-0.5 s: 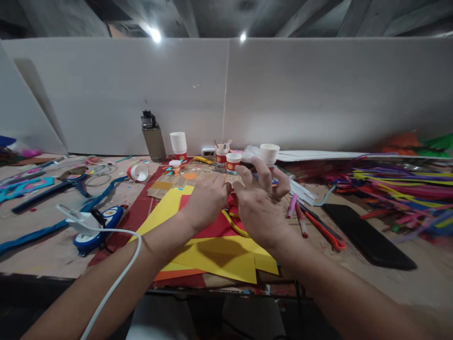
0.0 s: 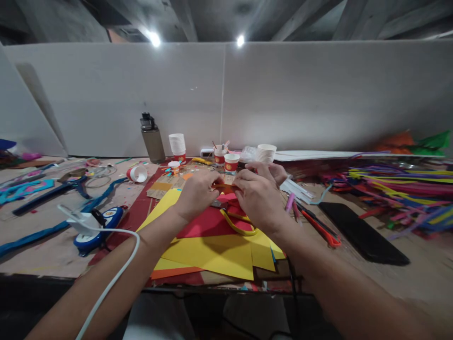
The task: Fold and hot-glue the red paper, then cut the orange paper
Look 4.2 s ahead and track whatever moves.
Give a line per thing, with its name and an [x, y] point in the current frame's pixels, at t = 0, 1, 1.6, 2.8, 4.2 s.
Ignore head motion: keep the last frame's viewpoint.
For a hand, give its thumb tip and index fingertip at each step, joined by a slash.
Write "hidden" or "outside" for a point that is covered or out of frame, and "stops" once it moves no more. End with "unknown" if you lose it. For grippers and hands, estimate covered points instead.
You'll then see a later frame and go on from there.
yellow-handled scissors: [229, 214] [226, 211] [223, 203] [233, 195] [234, 193]
orange paper sheet: [224, 188] [221, 158] [195, 142] [220, 144] [228, 146]
yellow paper circle: hidden [200, 168] [181, 160] [203, 167] [208, 171]
left hand: [216, 187]/[222, 185] [204, 167]/[199, 165] [184, 159]/[179, 160] [206, 166]/[200, 168] [211, 168]/[208, 168]
right hand: [238, 184]/[229, 184] [229, 200]/[231, 196] [235, 210]/[222, 193] [220, 196]/[219, 194] [219, 192]/[225, 197]

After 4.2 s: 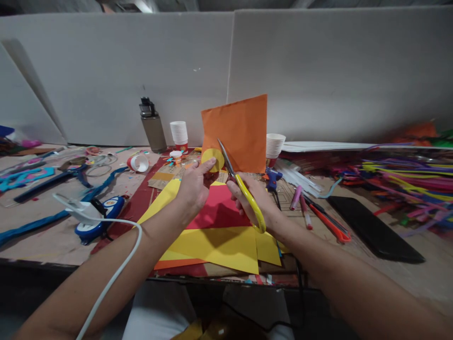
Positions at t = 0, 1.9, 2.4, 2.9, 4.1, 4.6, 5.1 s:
orange paper sheet: [236, 134] [247, 144] [249, 142] [250, 142] [248, 152] [245, 155] [244, 157]
left hand: [216, 158]/[212, 157] [221, 162]/[218, 159] [222, 163]/[217, 158] [220, 162]/[215, 158] [215, 164]/[213, 163] [213, 166]/[209, 164] [212, 168]/[210, 161]
right hand: [225, 184]/[230, 189] [231, 182]/[233, 189] [229, 186]/[233, 188] [230, 184]/[235, 189] [227, 191]/[236, 195] stops

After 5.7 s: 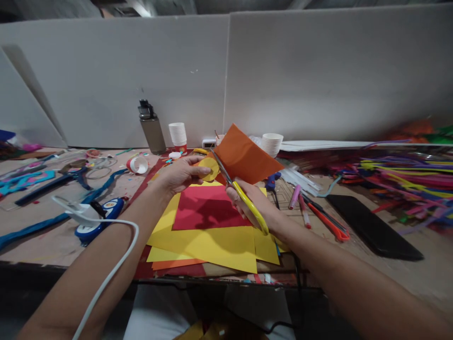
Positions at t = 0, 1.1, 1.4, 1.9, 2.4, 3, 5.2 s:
yellow-handled scissors: [239, 190] [238, 193] [237, 193] [237, 194] [238, 195] [245, 179] [232, 178]
orange paper sheet: [244, 158] [240, 162] [239, 164] [239, 169] [245, 168] hidden [245, 183]
yellow paper circle: [208, 169] [205, 170] [204, 172] [206, 175] [207, 176] [225, 191] [206, 160]
left hand: [212, 171]/[212, 162] [209, 172]/[210, 164] [207, 174]/[209, 164] [208, 178]/[212, 168] [208, 178]/[210, 169] [227, 195]/[226, 187] [213, 156]/[207, 154]
right hand: [225, 191]/[234, 198] [224, 194]/[235, 201] [225, 196]/[235, 200] [226, 197]/[235, 201] [223, 196]/[232, 201] [227, 192]/[234, 179] [219, 180]/[222, 183]

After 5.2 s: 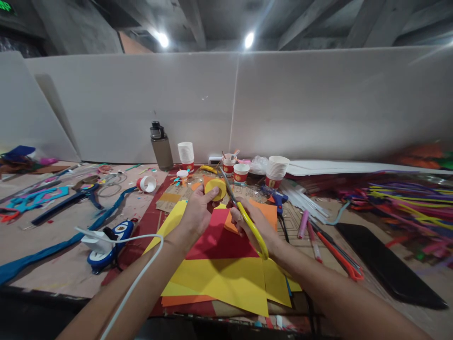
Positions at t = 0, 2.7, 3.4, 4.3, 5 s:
yellow-handled scissors: [241, 209] hidden [244, 211] [244, 215] [246, 216]
left hand: [222, 187]/[216, 183] [221, 190]/[218, 182] [220, 191]/[219, 184] [221, 196]/[221, 186] [222, 199]/[223, 190]

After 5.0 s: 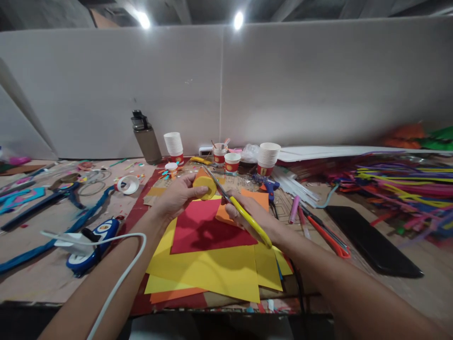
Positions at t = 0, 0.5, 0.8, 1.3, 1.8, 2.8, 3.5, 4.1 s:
yellow-handled scissors: [236, 205] [236, 205] [236, 205] [237, 205] [238, 206] [236, 210] [246, 190] [259, 191]
yellow paper circle: [205, 188] [204, 188] [204, 189] [204, 189] [204, 191] [200, 194] [215, 196] [229, 199]
left hand: [210, 189]/[211, 180] [210, 190]/[211, 182] [210, 192]/[213, 183] [210, 192]/[213, 183] [208, 194]/[210, 188] [205, 198]/[207, 194] unknown
right hand: [224, 208]/[227, 210] [223, 210]/[229, 210] [225, 211]/[230, 211] [225, 210]/[230, 212] [226, 214]/[233, 214] [225, 218]/[231, 216] [229, 206]/[231, 184] [237, 197]/[244, 185]

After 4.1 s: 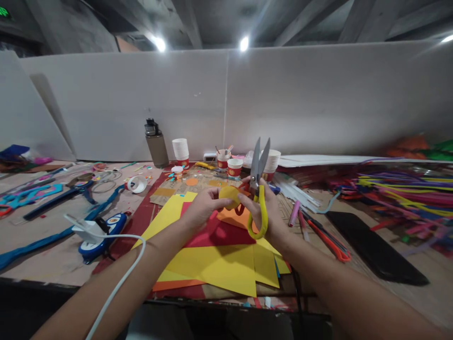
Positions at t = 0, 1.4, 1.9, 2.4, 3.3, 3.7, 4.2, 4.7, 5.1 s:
yellow-handled scissors: [258, 189] [234, 206] [233, 209] [235, 207] [237, 205] stops
yellow paper circle: [229, 196] [193, 171] [190, 170] [198, 176] [211, 185] stops
left hand: [235, 203]/[235, 199] [196, 166]/[192, 169] [194, 165]/[191, 168] [202, 172]/[198, 173] [217, 181]/[212, 182] [216, 180]/[211, 179] [218, 180]/[213, 178] stops
right hand: [237, 193]/[244, 184] [221, 211]/[221, 203] [221, 215]/[225, 212] [221, 211]/[225, 209] [223, 207]/[225, 205] [223, 206]/[227, 206] [224, 206]/[229, 206] [225, 204]/[229, 205] [226, 204]/[234, 207]

